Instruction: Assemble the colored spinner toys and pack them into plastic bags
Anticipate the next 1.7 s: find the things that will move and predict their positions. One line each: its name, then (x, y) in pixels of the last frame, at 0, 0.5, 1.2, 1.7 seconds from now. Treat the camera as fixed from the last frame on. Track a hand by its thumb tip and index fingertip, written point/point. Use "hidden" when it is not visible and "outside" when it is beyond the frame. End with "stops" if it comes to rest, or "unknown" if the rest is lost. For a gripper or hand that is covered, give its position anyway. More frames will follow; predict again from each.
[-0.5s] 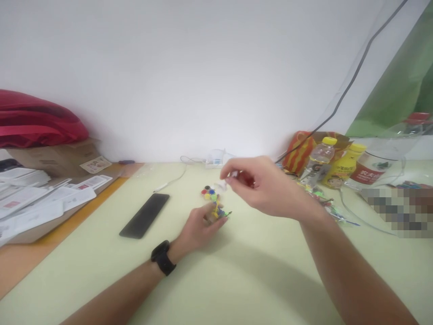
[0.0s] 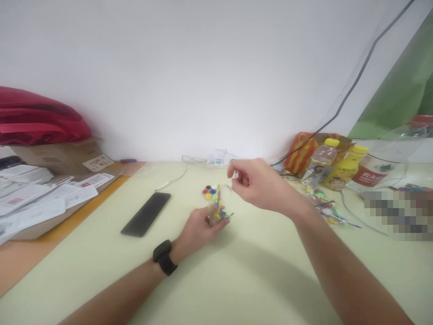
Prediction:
thin translucent plastic strip: (231, 182) (232, 164) hidden hidden
left hand: (227, 220)/(221, 219) (228, 218)/(225, 219) stops
right hand: (239, 183)/(233, 184) (232, 166)/(250, 182) (216, 171)/(225, 185) (213, 184)/(221, 192)

